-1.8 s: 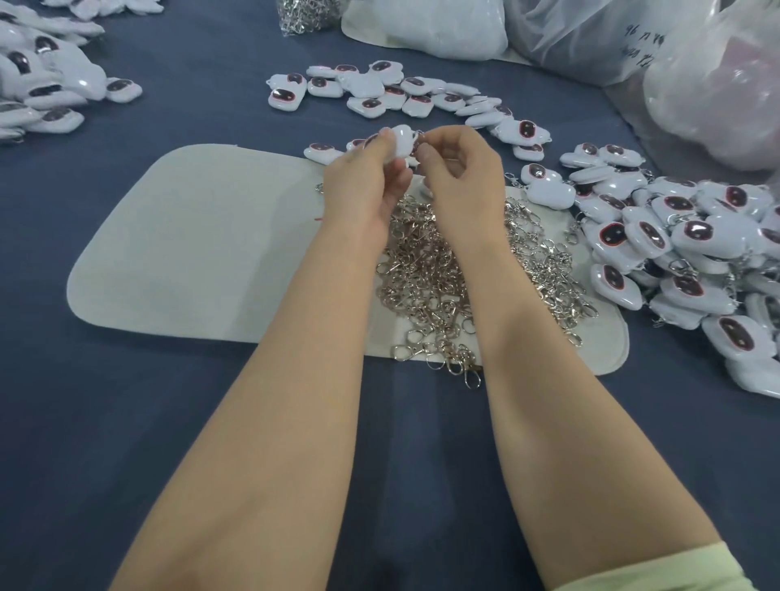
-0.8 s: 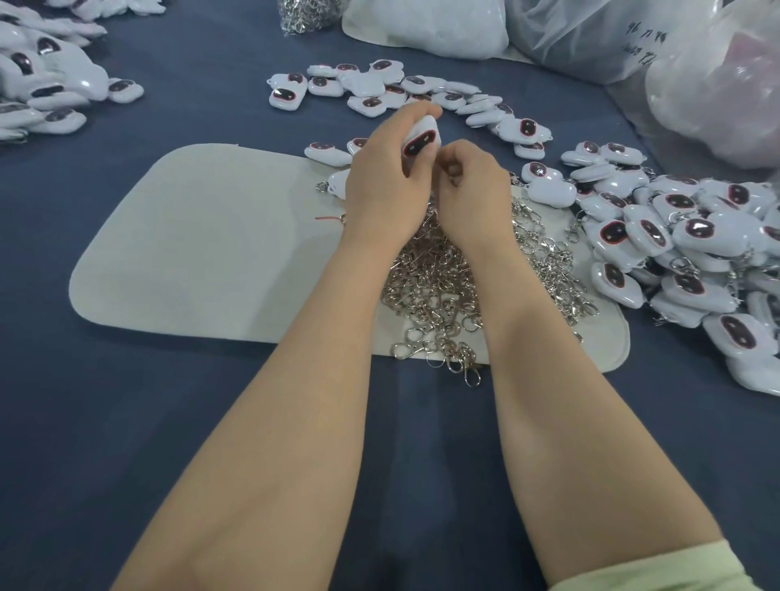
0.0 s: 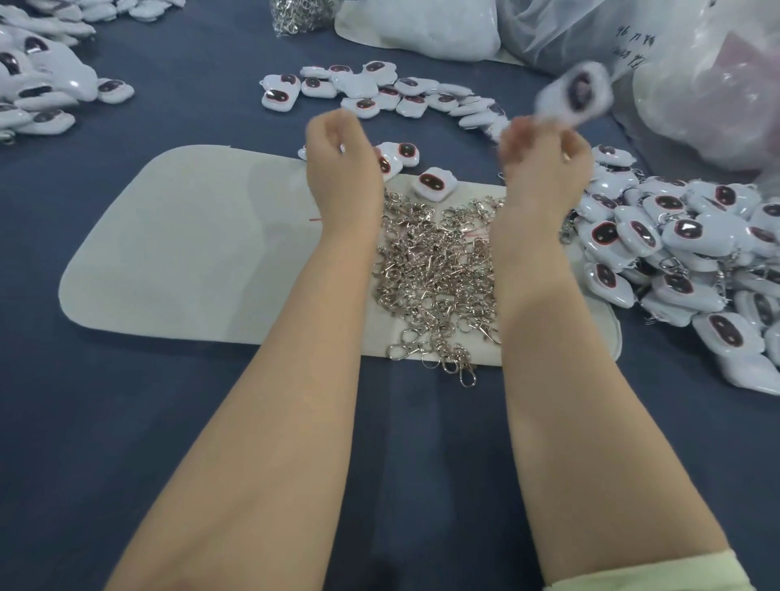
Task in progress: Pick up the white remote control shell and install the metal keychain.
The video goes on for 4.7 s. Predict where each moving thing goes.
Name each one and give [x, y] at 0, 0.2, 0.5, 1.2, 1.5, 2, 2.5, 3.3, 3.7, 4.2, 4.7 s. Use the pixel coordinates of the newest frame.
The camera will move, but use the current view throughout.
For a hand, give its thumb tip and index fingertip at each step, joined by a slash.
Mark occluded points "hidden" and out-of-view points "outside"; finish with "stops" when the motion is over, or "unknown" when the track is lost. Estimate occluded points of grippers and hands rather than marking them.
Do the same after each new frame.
white remote shell with dark red button panel: [574, 95] [617, 183] stops
white remote shell with dark red button panel: [435, 184] [435, 184] [430, 187] [413, 193] [423, 142] [365, 129] [369, 140] [394, 158] [406, 168] [401, 163] [392, 162]
metal keychain clasp with ring: hidden hidden hidden hidden hidden hidden [418, 191] [432, 139] [442, 136] [437, 149] [420, 151]
left hand: [347, 118]/[359, 119] [337, 134]/[347, 125] [355, 139]/[364, 132] [398, 154]/[398, 146] [412, 133]/[407, 146] [359, 122]/[371, 138] [365, 143]/[364, 138] [420, 155]/[406, 139] [419, 150]/[430, 141] [431, 153]/[435, 149] [415, 153]/[419, 151]
right hand: [541, 127]/[540, 125] [509, 156]/[521, 142] [420, 189]/[429, 170] [423, 162]/[416, 150] [442, 133]/[441, 131] [392, 185]/[408, 181] [414, 174]/[408, 181] [459, 146]/[437, 127] [451, 141]/[447, 129] [453, 161]/[443, 143] [438, 156]/[425, 135]

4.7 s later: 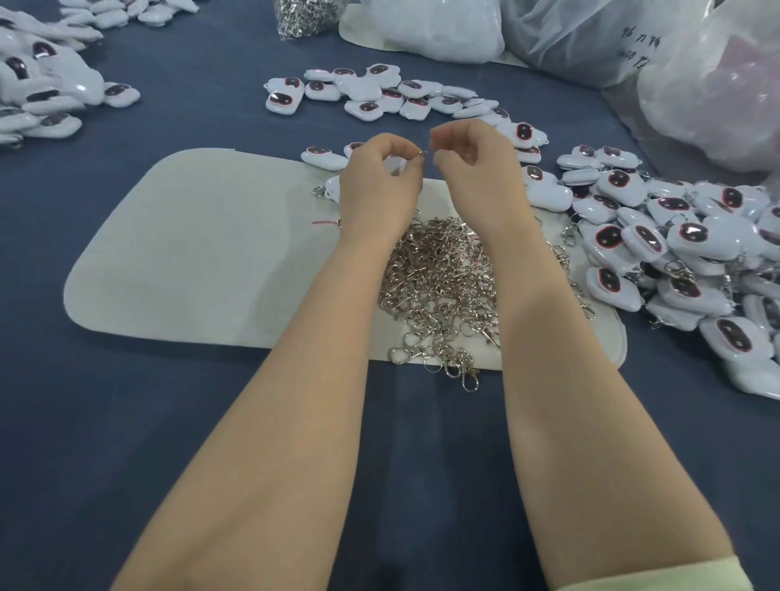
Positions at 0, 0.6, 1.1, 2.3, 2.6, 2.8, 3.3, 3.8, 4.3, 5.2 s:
metal keychain clasp with ring: [423, 154] [428, 156] [424, 160] [424, 156] [427, 158] [424, 157] [423, 159] [423, 159] [423, 161] [421, 173]
left hand: [418, 156]/[422, 153] [417, 153]/[422, 155] [412, 156]/[421, 159] [416, 152]/[420, 160] [423, 161]/[424, 165] [415, 160]/[422, 165] [412, 158]/[419, 161] [410, 158]/[417, 162] [410, 159]/[416, 162] [410, 163]/[411, 168]
right hand: [441, 158]/[428, 137] [440, 154]/[432, 151] [439, 164]/[425, 146] [441, 156]/[426, 143] [444, 154]/[435, 143] [436, 158]/[431, 146] [432, 167]/[426, 152] [431, 170]/[426, 153] [430, 169]/[426, 153] [430, 175]/[425, 166]

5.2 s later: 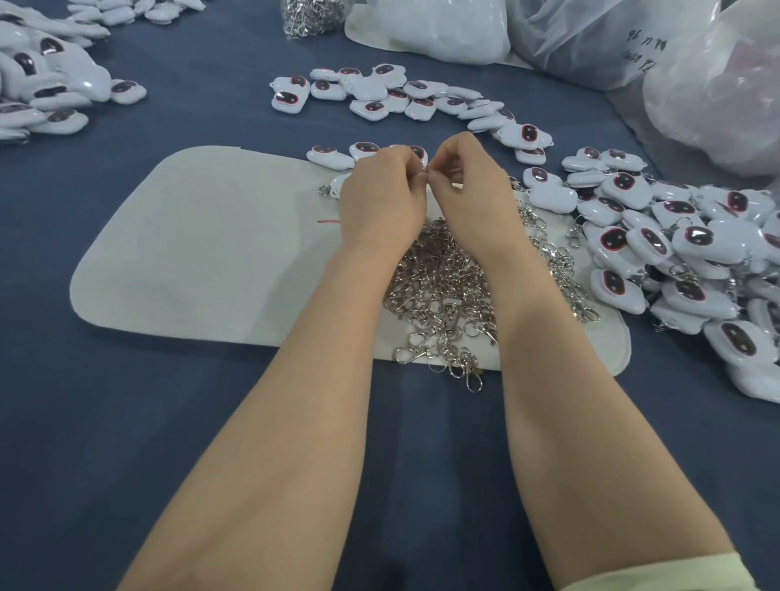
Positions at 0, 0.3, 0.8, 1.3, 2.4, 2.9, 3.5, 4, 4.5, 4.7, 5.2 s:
white remote shell with dark red button panel: hidden hidden hidden [420, 185] [413, 173] [410, 172] [405, 167] [406, 166] [410, 153] [391, 148] [393, 159]
metal keychain clasp with ring: [427, 173] [427, 192] [425, 193] [435, 196] [435, 192] [431, 197] [431, 164] [430, 158] [427, 176] [421, 154] [419, 163]
left hand: [416, 163]/[417, 168] [413, 167]/[424, 175] [411, 167]/[422, 174] [412, 147]/[417, 143] [421, 158]/[422, 146] [415, 161]/[412, 146] [395, 141]/[395, 151] [400, 141]/[396, 154] [421, 141]/[423, 131] [390, 129]/[392, 125] [387, 143]/[390, 148]
right hand: [435, 176]/[430, 166] [430, 174]/[433, 165] [432, 175]/[433, 169] [445, 168]/[445, 166] [450, 168]/[448, 166] [442, 173]/[439, 171] [436, 155]/[431, 153] [440, 146]/[432, 151] [433, 165]/[428, 173] [425, 161]/[422, 159] [426, 158]/[421, 157]

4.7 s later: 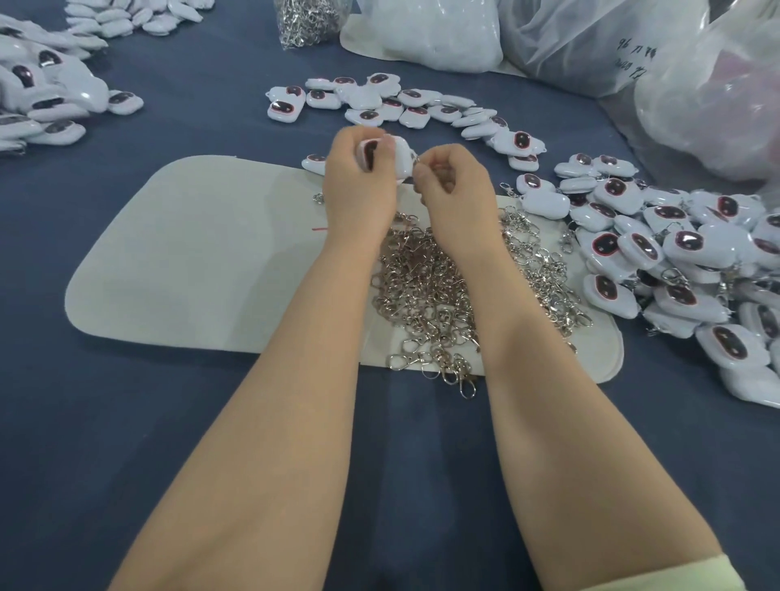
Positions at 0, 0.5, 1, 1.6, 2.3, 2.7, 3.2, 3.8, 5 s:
white remote shell with dark red button panel: [385, 156] [386, 167] [393, 149] [389, 164] [397, 144] [410, 148] [379, 157] [384, 151] [553, 218]
metal keychain clasp with ring: [414, 162] [413, 171] [418, 181] [415, 174] [422, 192] [426, 197] [411, 181] [418, 193] hidden
left hand: [383, 138]/[386, 134] [380, 152]/[384, 156] [391, 133]/[395, 124] [382, 156]/[388, 165] [407, 140]/[403, 132] [425, 150]/[421, 141] [378, 145]/[388, 157] [385, 136]/[393, 145] [360, 197]/[345, 173]
right hand: [419, 168]/[415, 167] [419, 166]/[414, 165] [425, 166]/[422, 164] [418, 162]/[415, 155] [431, 162]/[423, 165] [434, 172]/[422, 186] [414, 173]/[411, 166] [422, 166]/[418, 171] [428, 172]/[424, 158]

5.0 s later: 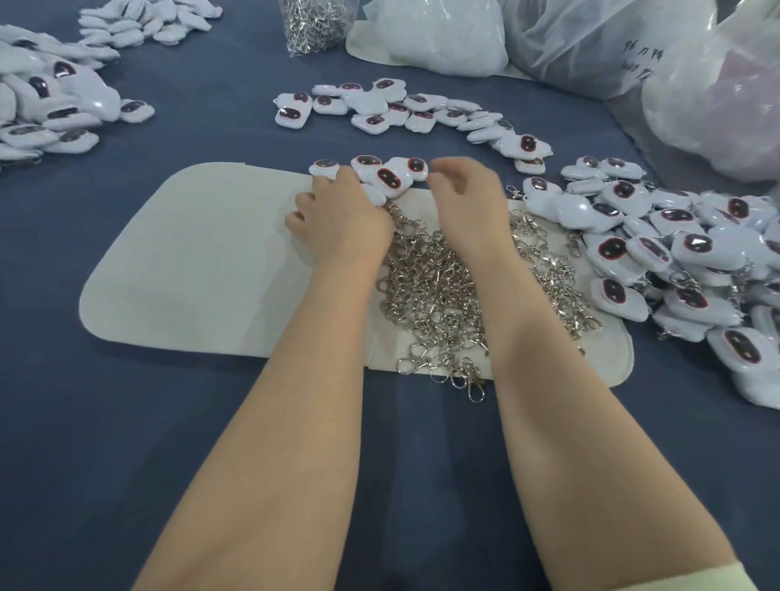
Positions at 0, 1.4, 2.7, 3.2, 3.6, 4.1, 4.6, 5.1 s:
white remote shell with dark red button panel: [368, 195] [390, 164] [388, 174] [398, 175] [400, 172] [402, 178] hidden hidden
metal keychain clasp with ring: hidden [435, 187] [420, 172] [423, 179] [422, 166] [421, 166] [420, 175] [427, 181]
left hand: [367, 202]/[351, 178] [401, 152]/[372, 143] [416, 157]/[420, 163] [415, 161]/[417, 166] [409, 162]/[418, 165] [407, 165]/[414, 166] [403, 168]/[409, 169] [411, 170]/[417, 169]
right hand: [435, 177]/[431, 162] [447, 170]/[440, 155] [430, 161]/[426, 153] [433, 164]/[424, 164] [429, 170]/[430, 161] [428, 173]/[429, 164] [428, 184]/[428, 173] [433, 182]/[435, 173]

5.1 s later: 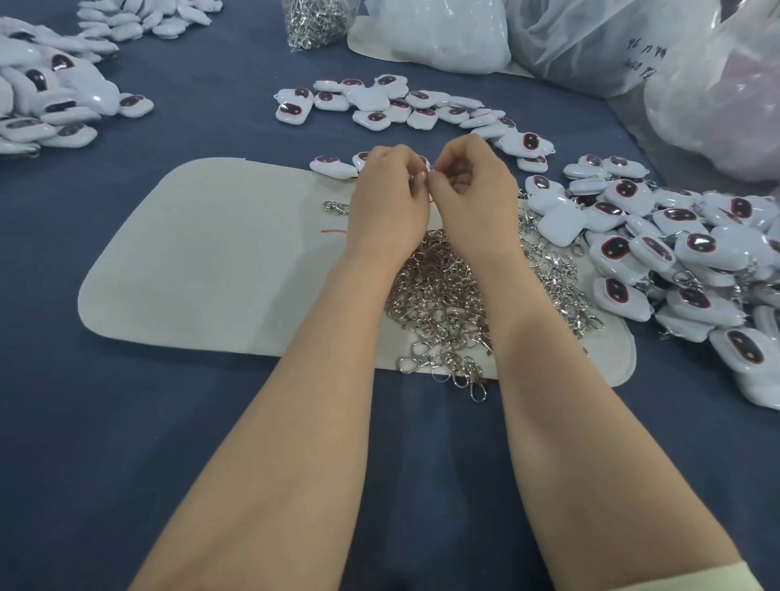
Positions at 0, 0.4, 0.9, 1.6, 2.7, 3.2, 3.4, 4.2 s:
white remote shell with dark red button panel: hidden hidden [430, 177] [427, 177] [417, 170] [415, 176] [407, 173] [413, 169]
metal keychain clasp with ring: [429, 178] [434, 185] [452, 192] [447, 190] [441, 163] [438, 159] [436, 167] [439, 158]
left hand: [413, 167]/[419, 166] [419, 168]/[427, 167] [448, 183]/[437, 153] [439, 184]/[436, 151] [413, 168]/[421, 147] [414, 170]/[415, 167] [409, 170]/[406, 154] [406, 162]/[413, 162]
right hand: [436, 179]/[438, 170] [443, 180]/[443, 167] [467, 177]/[465, 168] [461, 179]/[458, 169] [442, 170]/[434, 161] [450, 164]/[442, 157] [454, 165]/[442, 160] [440, 163]/[435, 150]

